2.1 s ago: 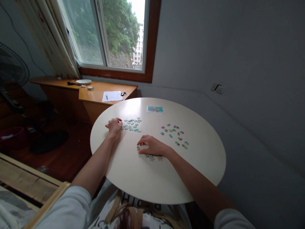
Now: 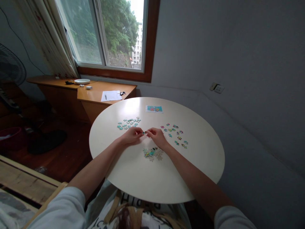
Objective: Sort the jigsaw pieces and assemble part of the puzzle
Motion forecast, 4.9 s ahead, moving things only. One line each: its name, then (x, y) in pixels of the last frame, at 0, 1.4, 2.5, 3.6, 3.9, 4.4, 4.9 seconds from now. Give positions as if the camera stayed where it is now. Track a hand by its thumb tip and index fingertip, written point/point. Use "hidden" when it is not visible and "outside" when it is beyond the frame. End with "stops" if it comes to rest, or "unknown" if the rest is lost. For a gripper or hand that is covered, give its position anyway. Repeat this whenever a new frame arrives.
teal patterned jigsaw piece: (144, 133) (160, 128) stops
dark patterned jigsaw piece: (155, 148) (155, 148) (155, 148) (155, 149) (155, 148) (165, 123) (165, 123)
right hand: (146, 131)/(146, 133) (161, 128)/(159, 128) (161, 129)/(160, 129) (156, 151)/(154, 149) (156, 151)/(156, 148) (164, 123)/(166, 122) (165, 123)/(165, 122)

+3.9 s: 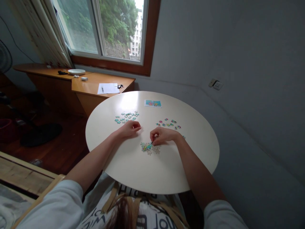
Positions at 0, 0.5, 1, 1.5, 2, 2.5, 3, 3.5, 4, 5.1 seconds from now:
dark patterned jigsaw piece: (152, 142) (163, 117) (163, 117) (165, 129) (164, 131) (164, 132) hidden hidden hidden (165, 132)
green jigsaw piece: (158, 138) (158, 138) (158, 138) (158, 138) (158, 138) (158, 138) (157, 137) (154, 135) (153, 127) (144, 127)
right hand: (154, 145)/(154, 143) (162, 117)/(164, 117) (163, 117)/(163, 117) (165, 129)/(165, 128) (164, 132)/(164, 131) (163, 131)/(164, 132) (156, 141)/(154, 138) (155, 139)/(151, 136) (151, 127)/(151, 126) (147, 127)/(144, 127)

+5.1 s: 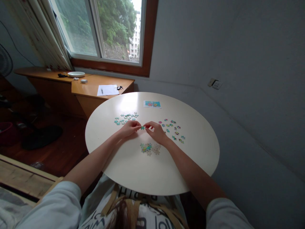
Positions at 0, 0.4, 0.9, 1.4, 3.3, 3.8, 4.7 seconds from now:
green jigsaw piece: (142, 128) (143, 129) (139, 124) (121, 120) hidden hidden hidden
yellow-green jigsaw piece: hidden hidden (143, 149) (143, 149) (144, 149) (149, 129) (169, 126)
left hand: (143, 127)/(140, 129) (143, 127)/(141, 130) (140, 123)/(137, 126) (122, 120)/(120, 122) (127, 121)/(123, 123) stops
right hand: (146, 128)/(143, 128) (144, 128)/(143, 127) (144, 128)/(143, 126) (146, 129)/(144, 127) (144, 152)/(142, 148) (150, 130)/(150, 129) (171, 128)/(169, 128)

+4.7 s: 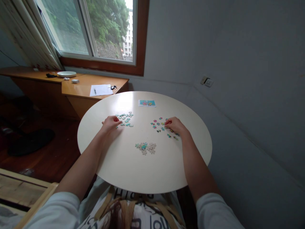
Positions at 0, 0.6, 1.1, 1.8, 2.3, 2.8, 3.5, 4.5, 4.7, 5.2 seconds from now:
pale turquoise jigsaw piece: (137, 146) (137, 146) (137, 146) (137, 146) (137, 145) (136, 144) (136, 133) (128, 127) (125, 126) (124, 128)
left hand: (122, 121)/(118, 124) (123, 121)/(119, 124) (124, 122)/(121, 124) (124, 122)/(121, 124) (125, 122)/(121, 124) (125, 122)/(121, 124) (138, 130)/(134, 133) (129, 125)/(126, 128) (126, 124)/(123, 127) (125, 126)/(123, 128)
right hand: (166, 127)/(164, 126) (166, 126)/(164, 124) (138, 147)/(137, 144) (136, 149)/(136, 143) (138, 147)/(138, 144) (137, 146)/(137, 144) (137, 132)/(136, 132) (140, 142)/(139, 138) (144, 150)/(141, 144) (143, 148)/(141, 144)

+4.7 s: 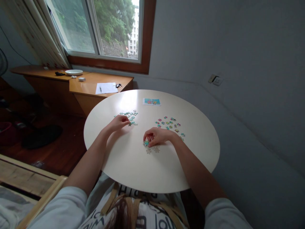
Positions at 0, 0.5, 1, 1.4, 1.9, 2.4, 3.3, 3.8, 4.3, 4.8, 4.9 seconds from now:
turquoise patterned jigsaw piece: (147, 144) (146, 144) (144, 145) (144, 145) (143, 145) (144, 142) (180, 120) stops
multicolored jigsaw piece: hidden hidden hidden hidden hidden hidden (145, 143) (145, 143) (147, 141) (143, 127) (140, 125)
left hand: (130, 122)/(128, 125) (130, 124)/(128, 126) (130, 124)/(127, 126) (130, 125)/(127, 125) (130, 125)/(127, 125) (130, 124)/(128, 125) (132, 123)/(130, 125) (147, 138)/(146, 136) (147, 144)/(149, 141) (144, 124)/(145, 126) (142, 123)/(142, 124)
right hand: (149, 148)/(145, 142) (147, 147)/(145, 142) (145, 149)/(143, 144) (146, 148)/(143, 144) (145, 149)/(141, 145) (144, 143)/(146, 141) (181, 120)/(180, 120) (180, 121)/(180, 120) (181, 121)/(180, 120) stops

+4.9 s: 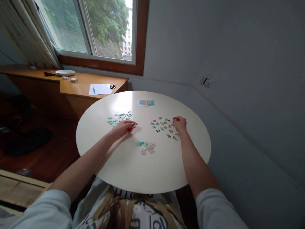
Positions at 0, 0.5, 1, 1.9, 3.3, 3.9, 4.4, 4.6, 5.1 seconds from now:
multicolored jigsaw piece: (135, 127) (135, 125) (137, 127) (139, 126) (170, 122) (170, 122) (170, 120) (168, 119) (165, 119)
left hand: (136, 124)/(137, 125) (137, 124)/(134, 124) (140, 127)/(138, 127) (140, 127)/(138, 127) (139, 126)/(137, 127) (139, 126)/(137, 128) (142, 141)/(143, 138) (141, 145)/(142, 141) (140, 142)/(141, 140)
right hand: (174, 120)/(173, 119) (172, 118)/(170, 117) (138, 129)/(136, 131) (139, 125)/(138, 127) (170, 121)/(169, 123) (170, 122)/(170, 122) (169, 118)/(169, 119) (168, 119)/(168, 120) (164, 119)/(164, 119)

